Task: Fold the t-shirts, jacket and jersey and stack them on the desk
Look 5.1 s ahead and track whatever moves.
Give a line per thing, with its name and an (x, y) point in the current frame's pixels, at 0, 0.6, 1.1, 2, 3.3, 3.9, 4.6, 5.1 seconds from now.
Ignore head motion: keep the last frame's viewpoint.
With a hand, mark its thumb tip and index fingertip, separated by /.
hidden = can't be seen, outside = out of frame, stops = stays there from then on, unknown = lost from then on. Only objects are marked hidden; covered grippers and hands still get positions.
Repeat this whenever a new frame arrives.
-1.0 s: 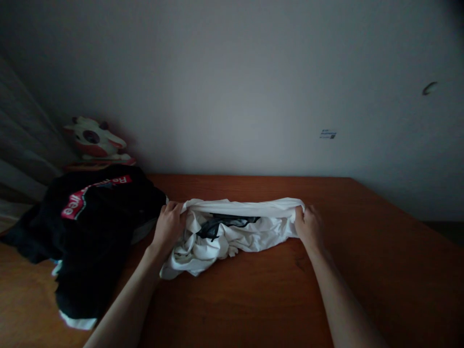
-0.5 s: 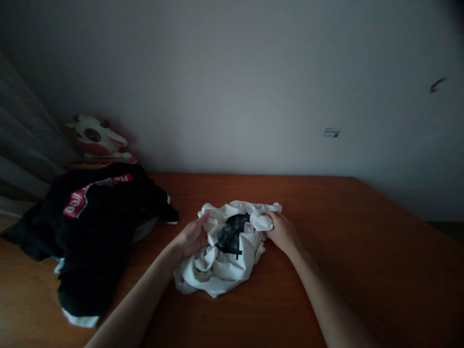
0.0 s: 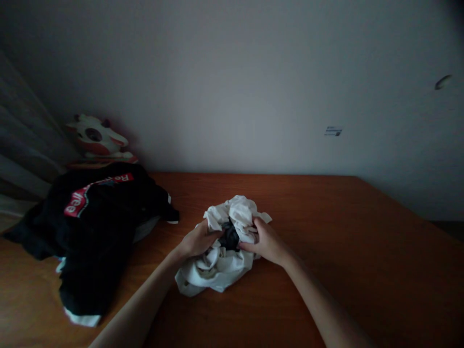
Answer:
white t-shirt with dark print: (228, 242) (239, 229) (238, 234) (239, 234) (239, 242) (240, 221) stops
left hand: (226, 230)/(221, 227) (178, 197)/(175, 202) (175, 208)/(173, 216) (187, 208)/(188, 208) (173, 244)/(175, 235) (207, 215)/(207, 211) (212, 227)/(211, 221) (228, 244)/(229, 243)
right hand: (241, 245)/(244, 224) (290, 210)/(282, 208) (298, 212)/(287, 211) (285, 220)/(293, 221) (314, 244)/(310, 241) (278, 212)/(279, 211) (277, 217)/(286, 225) (267, 221)/(270, 217)

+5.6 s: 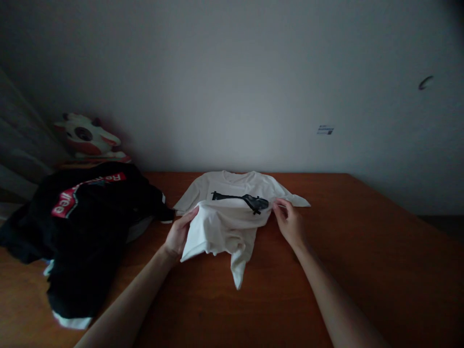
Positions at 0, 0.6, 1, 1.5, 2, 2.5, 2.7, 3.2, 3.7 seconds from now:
white t-shirt with dark print: (233, 215) (237, 214) (238, 207) (238, 207) (240, 205) (236, 209) (235, 208) (239, 216) (239, 215)
left hand: (202, 210)/(207, 211) (221, 234)/(217, 215) (217, 232)/(215, 224) (190, 206)/(197, 195) (205, 224)/(209, 207) (199, 208)/(200, 202) (202, 206)/(202, 202) (179, 202)/(191, 202) (209, 240)/(210, 207)
right hand: (275, 205)/(273, 201) (255, 222)/(253, 221) (282, 204)/(279, 203) (282, 200)/(279, 205) (278, 202)/(276, 206) (276, 204)/(275, 208) (275, 204)/(275, 208) (291, 206)/(283, 218) (273, 215)/(273, 207)

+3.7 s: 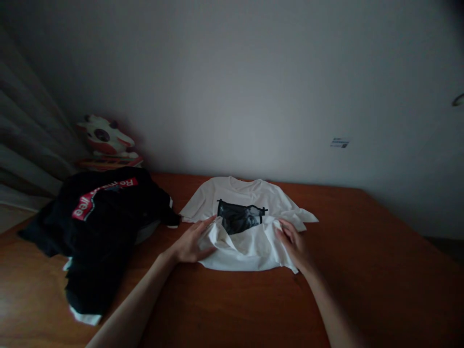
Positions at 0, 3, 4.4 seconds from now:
white t-shirt with dark print: (243, 227) (242, 257) (238, 256)
left hand: (212, 250)/(214, 217) (211, 209)/(207, 199) (187, 259)/(175, 269)
right hand: (277, 232)/(277, 222) (278, 220)/(280, 212) (291, 273)/(294, 281)

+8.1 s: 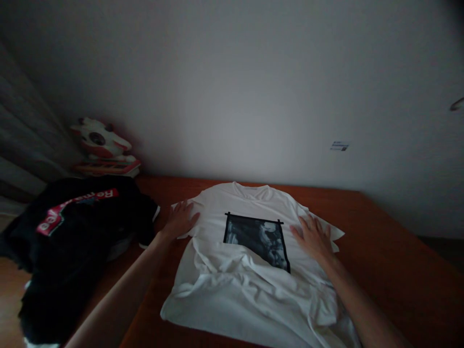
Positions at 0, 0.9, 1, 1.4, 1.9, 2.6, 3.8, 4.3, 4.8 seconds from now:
left hand: (195, 214)/(193, 206) (197, 265)/(201, 260) (196, 276)/(201, 257) (176, 235)/(179, 229) (174, 217)/(172, 219) (181, 223)/(184, 217) (197, 231)/(197, 228) (200, 241)/(204, 232) (194, 239)/(202, 229)
right hand: (293, 227)/(298, 218) (283, 289)/(282, 292) (287, 287)/(284, 282) (303, 317)/(308, 330) (264, 265)/(268, 272) (191, 204)/(193, 203) (212, 208)/(217, 200) (211, 213)/(221, 200) unknown

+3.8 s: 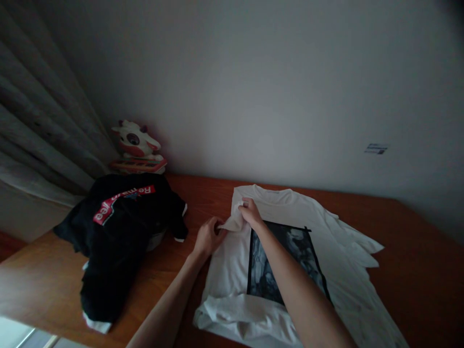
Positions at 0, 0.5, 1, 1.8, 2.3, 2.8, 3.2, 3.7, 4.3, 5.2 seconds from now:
white t-shirt with dark print: (283, 269) (282, 268) (281, 269) (282, 270) (281, 264) (278, 265) (277, 265) (278, 269) (274, 268) (260, 269)
left hand: (224, 230)/(223, 226) (227, 239)/(232, 231) (221, 237)/(229, 228) (220, 241)/(228, 229) (218, 238)/(225, 227) (224, 235)/(230, 231) (231, 239)/(232, 239) (232, 233)/(236, 228) (242, 218)/(245, 211) unknown

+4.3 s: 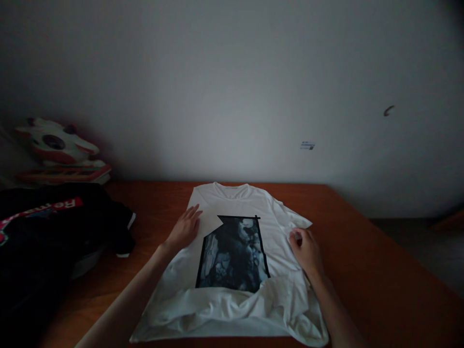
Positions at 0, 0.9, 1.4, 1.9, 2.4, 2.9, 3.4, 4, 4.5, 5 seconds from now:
white t-shirt with dark print: (232, 263) (219, 266) (219, 266) (221, 263) (222, 265) (222, 265) (217, 259) (219, 254) (220, 253) (218, 259)
right hand: (292, 233)/(291, 230) (284, 219)/(283, 219) (288, 221)/(288, 221) (253, 237)/(255, 220) (275, 247)/(264, 236) (271, 238)/(268, 238) (250, 201)/(238, 195) (254, 192)/(252, 190) (255, 190)/(253, 187) (241, 210)/(243, 201)

